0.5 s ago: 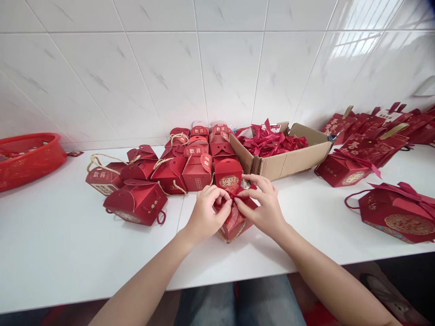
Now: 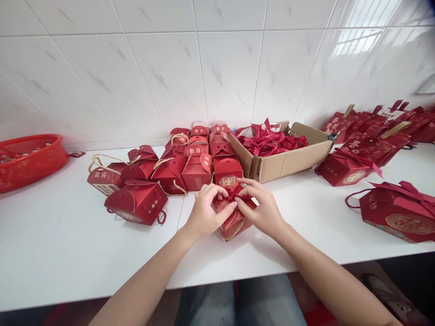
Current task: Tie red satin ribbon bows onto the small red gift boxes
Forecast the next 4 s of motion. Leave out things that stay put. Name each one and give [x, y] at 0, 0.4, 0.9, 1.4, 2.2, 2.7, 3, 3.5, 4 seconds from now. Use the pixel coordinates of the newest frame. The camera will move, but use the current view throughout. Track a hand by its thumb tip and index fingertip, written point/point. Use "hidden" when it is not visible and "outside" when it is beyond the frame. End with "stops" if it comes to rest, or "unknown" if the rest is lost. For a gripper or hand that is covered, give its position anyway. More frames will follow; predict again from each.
red satin ribbon: [232, 195] [236, 203] [242, 208] [243, 213] [242, 218] stops
left hand: [232, 202]/[227, 201] [226, 203]/[227, 204] [227, 203]/[230, 203] [227, 205]/[228, 206] [227, 209]/[226, 211] [219, 210]/[219, 211] [226, 213]/[229, 208] [231, 206]/[229, 209] [227, 214]/[232, 213]
right hand: [239, 199]/[239, 202] [244, 193]/[243, 202] [243, 199]/[236, 190] [246, 206]/[239, 194] [248, 204]/[232, 214] [251, 206]/[233, 218] stops

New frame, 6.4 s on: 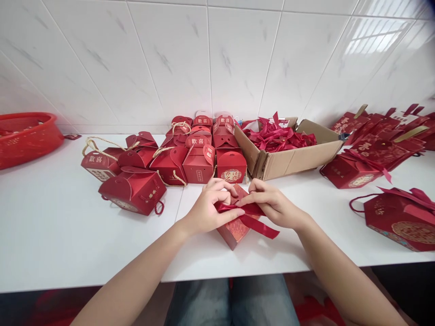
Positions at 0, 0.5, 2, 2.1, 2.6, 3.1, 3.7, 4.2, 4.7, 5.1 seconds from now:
left hand: [243, 212]/[220, 212] [237, 203]/[221, 209] [241, 203]/[216, 208] [241, 204]/[217, 208] [240, 206]/[217, 209] [237, 198]/[229, 213] [225, 210]/[230, 209] [230, 202]/[229, 206] [219, 199]/[228, 200] [223, 199]/[232, 201]
right hand: [257, 197]/[239, 206] [254, 194]/[241, 194] [248, 203]/[246, 205] [248, 202]/[246, 204] [250, 197]/[250, 199] [243, 209]/[240, 205] [240, 212]/[238, 212] [239, 214]/[238, 213] [239, 216]/[238, 217] [247, 211]/[238, 205]

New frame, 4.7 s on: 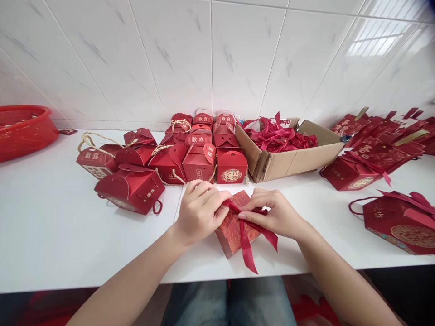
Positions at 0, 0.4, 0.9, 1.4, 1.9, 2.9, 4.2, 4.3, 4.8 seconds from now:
left hand: [220, 199]/[229, 201] [225, 200]/[233, 202] [222, 201]/[233, 198] [226, 218]/[227, 219] [238, 209]/[217, 211] [244, 219]/[225, 221] [233, 197]/[225, 216] [227, 191]/[226, 214] [233, 205]/[223, 216]
right hand: [240, 217]/[239, 219] [249, 212]/[239, 206] [260, 205]/[247, 200] [256, 202]/[248, 197] [258, 212]/[253, 197] [251, 197]/[261, 193] [266, 183]/[258, 197] [267, 183]/[258, 196] [244, 227]/[241, 220]

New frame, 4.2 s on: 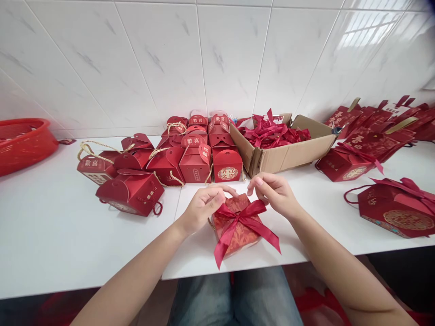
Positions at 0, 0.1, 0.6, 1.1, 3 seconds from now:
red patterned gift box with gold cord: [237, 226] [237, 226] [237, 226] [235, 228] [346, 159]
red satin ribbon: [239, 217] [239, 217] [237, 218] [237, 219] [362, 149]
left hand: [225, 193]/[220, 212] [219, 189]/[221, 210] [227, 201]/[218, 212] [227, 201]/[217, 210] [217, 182]/[216, 186]
right hand: [256, 178]/[251, 192] [257, 178]/[251, 191] [238, 221]/[235, 215] [240, 220]/[239, 221] [341, 167]/[370, 162]

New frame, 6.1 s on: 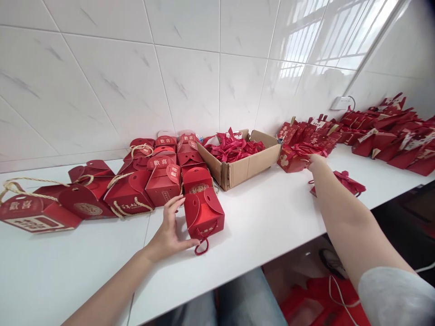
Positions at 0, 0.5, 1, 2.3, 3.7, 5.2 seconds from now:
red patterned gift box with gold cord: hidden hidden [295, 165] [299, 184] [298, 168] [298, 168]
red satin ribbon: hidden hidden [303, 154] [308, 166] [304, 156] [304, 156]
left hand: [198, 240]/[184, 200] [197, 236]/[186, 201] [196, 235]/[186, 202] [197, 236]/[184, 201] [194, 236]/[188, 200] [188, 236]/[176, 196]

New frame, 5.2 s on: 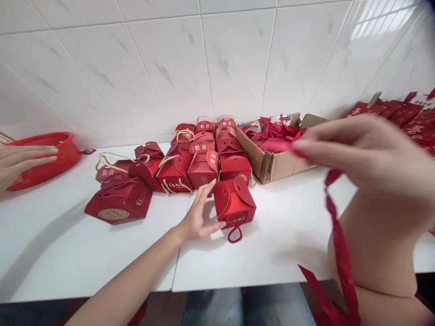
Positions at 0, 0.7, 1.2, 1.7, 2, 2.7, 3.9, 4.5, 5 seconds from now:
red gift box with red cord loop: [234, 202] [232, 203] [232, 204] [233, 204] [234, 204] [238, 206] [231, 207] [228, 207] [225, 209]
red satin ribbon: [339, 244] [289, 224] [289, 227] [288, 228] [289, 228] [273, 226] [261, 224] [287, 154] [248, 207]
left hand: [223, 222]/[214, 180] [221, 223]/[212, 181] [221, 223]/[213, 181] [219, 222]/[215, 182] [218, 219]/[215, 181] [232, 197]/[228, 185] [209, 183]/[212, 184] [227, 196]/[221, 182] [205, 186]/[205, 174]
right hand: [314, 141]/[316, 160] [253, 175]/[271, 179] [255, 183]/[267, 187] [245, 184]/[255, 187] [248, 187]/[245, 188] [244, 187]/[246, 187] [227, 182]/[227, 186] [367, 76]/[356, 87] [220, 180]/[228, 187]

